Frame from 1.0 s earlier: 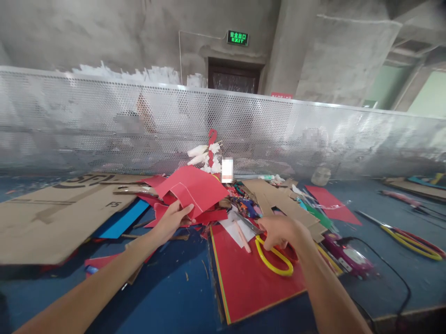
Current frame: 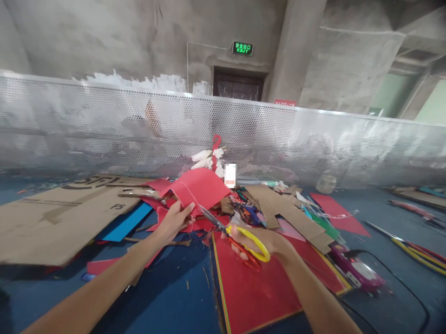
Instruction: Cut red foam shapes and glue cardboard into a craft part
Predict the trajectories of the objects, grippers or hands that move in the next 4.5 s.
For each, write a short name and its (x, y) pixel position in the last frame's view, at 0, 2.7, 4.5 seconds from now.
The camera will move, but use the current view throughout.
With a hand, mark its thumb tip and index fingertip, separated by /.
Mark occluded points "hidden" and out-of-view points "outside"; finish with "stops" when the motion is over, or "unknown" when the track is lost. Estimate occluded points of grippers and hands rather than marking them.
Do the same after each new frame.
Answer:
large red foam sheet: (199, 189) (193, 190) (186, 196)

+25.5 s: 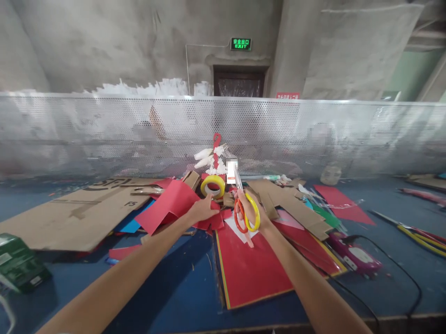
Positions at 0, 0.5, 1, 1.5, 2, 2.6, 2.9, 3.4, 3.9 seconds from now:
large red foam sheet: (174, 201) (174, 201) (174, 201) (174, 201) (174, 201) (174, 201) (175, 208) (180, 205) (183, 200)
scissors with yellow and red handles: (243, 198) (241, 197) (241, 197) (242, 196) (227, 206) (253, 228) (256, 235) (251, 237) (251, 237)
small red foam strip: (216, 212) (218, 215) (216, 203) (216, 200) (200, 190) hidden hidden hidden hidden
left hand: (219, 211)/(215, 199) (219, 212)/(219, 201) (210, 209)/(216, 210) (212, 200)/(214, 201) (208, 198)/(198, 181) (170, 176)/(170, 180) (177, 188)/(175, 190) (168, 200)/(159, 202) (163, 183)/(159, 186)
right hand: (239, 188)/(236, 198) (228, 200)/(235, 195) (233, 195)/(233, 194) (228, 205)/(234, 193) (221, 219)/(223, 205) (252, 224)/(254, 221) (259, 234)/(259, 227) (204, 210)/(208, 200) (204, 192)/(206, 193)

